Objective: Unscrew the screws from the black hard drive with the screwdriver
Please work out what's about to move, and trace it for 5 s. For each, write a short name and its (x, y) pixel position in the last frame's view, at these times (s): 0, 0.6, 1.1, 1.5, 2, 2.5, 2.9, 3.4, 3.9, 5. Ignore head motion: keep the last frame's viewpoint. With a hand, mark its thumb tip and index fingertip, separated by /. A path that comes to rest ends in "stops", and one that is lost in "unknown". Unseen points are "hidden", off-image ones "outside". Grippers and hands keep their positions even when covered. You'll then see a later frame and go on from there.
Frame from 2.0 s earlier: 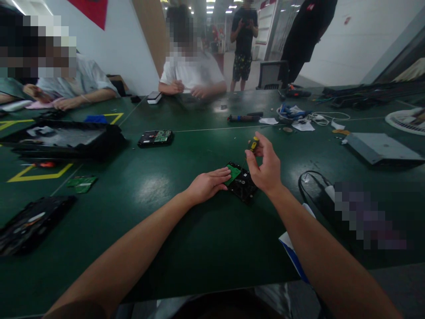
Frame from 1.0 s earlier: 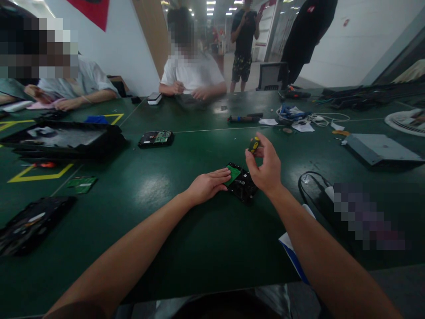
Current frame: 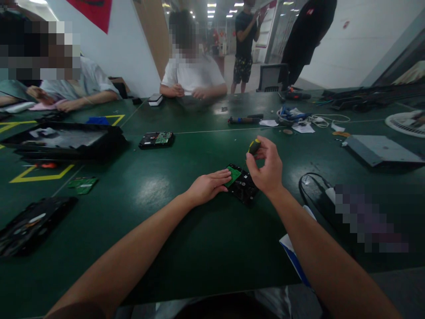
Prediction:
left hand: (228, 189)/(235, 177) (228, 189)/(235, 177) (228, 189)/(235, 177) (228, 189)/(234, 178) (230, 191)/(234, 176) (231, 195)/(237, 163) (235, 197)/(238, 167) (234, 198)/(234, 169) (230, 198)/(234, 172) (228, 196)/(233, 171)

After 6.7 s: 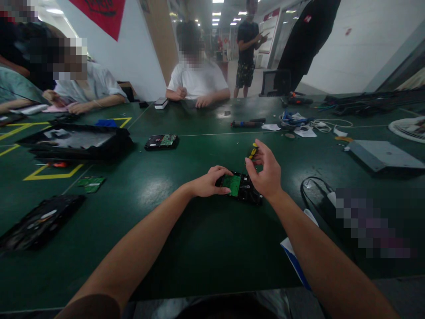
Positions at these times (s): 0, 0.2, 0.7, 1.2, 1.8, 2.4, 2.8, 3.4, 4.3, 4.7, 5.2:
yellow and black screwdriver: (252, 154) (252, 155) (251, 154) (251, 156) (251, 154) (251, 154) (251, 154) (251, 154) (250, 155) (242, 152) (232, 148)
black hard drive with green circuit board: (240, 187) (240, 186) (240, 187) (239, 188) (240, 187) (240, 187) (240, 187) (240, 188) (239, 186) (235, 183) (229, 177)
left hand: (229, 192)/(235, 175) (229, 193)/(235, 175) (229, 193)/(235, 175) (229, 193)/(235, 174) (229, 193)/(235, 174) (229, 193)/(235, 175) (229, 193)/(235, 175) (229, 193)/(235, 175) (229, 196)/(233, 174) (225, 193)/(229, 172) (220, 187)/(221, 167)
right hand: (249, 161)/(256, 139) (248, 161)/(256, 140) (248, 162)/(255, 139) (247, 161)/(254, 140) (248, 161)/(255, 140) (249, 160)/(256, 140) (249, 160)/(255, 139) (249, 161)/(255, 139) (249, 157)/(253, 141) (246, 148)/(245, 140) (235, 143)/(231, 136)

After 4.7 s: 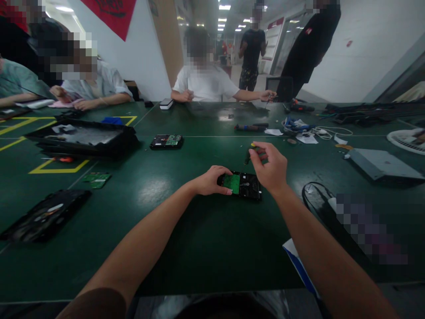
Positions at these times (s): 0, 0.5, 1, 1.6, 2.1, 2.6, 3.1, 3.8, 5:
yellow and black screwdriver: (249, 155) (240, 151) (244, 153) (239, 153) stops
black hard drive with green circuit board: (240, 185) (234, 178) stops
left hand: (231, 194)/(234, 174) (225, 188)/(226, 169) stops
right hand: (253, 152)/(253, 144) (242, 146)/(239, 140) (249, 145)/(245, 142) (242, 148)/(237, 145) (239, 145)/(236, 144) stops

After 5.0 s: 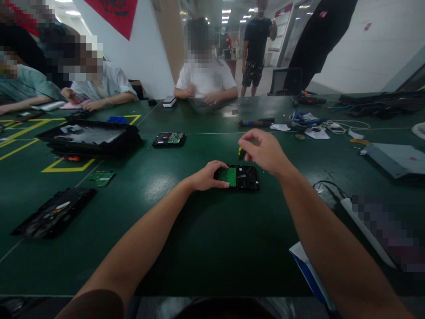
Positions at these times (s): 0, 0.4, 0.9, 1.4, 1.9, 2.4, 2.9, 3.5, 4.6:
right hand: (238, 141)/(240, 143) (238, 139)/(236, 141) (239, 138)/(232, 139) (239, 138)/(234, 142) (239, 139)/(239, 141) (239, 140)/(243, 142) (237, 140)/(238, 142) (241, 137)/(239, 139) (240, 139)/(236, 140)

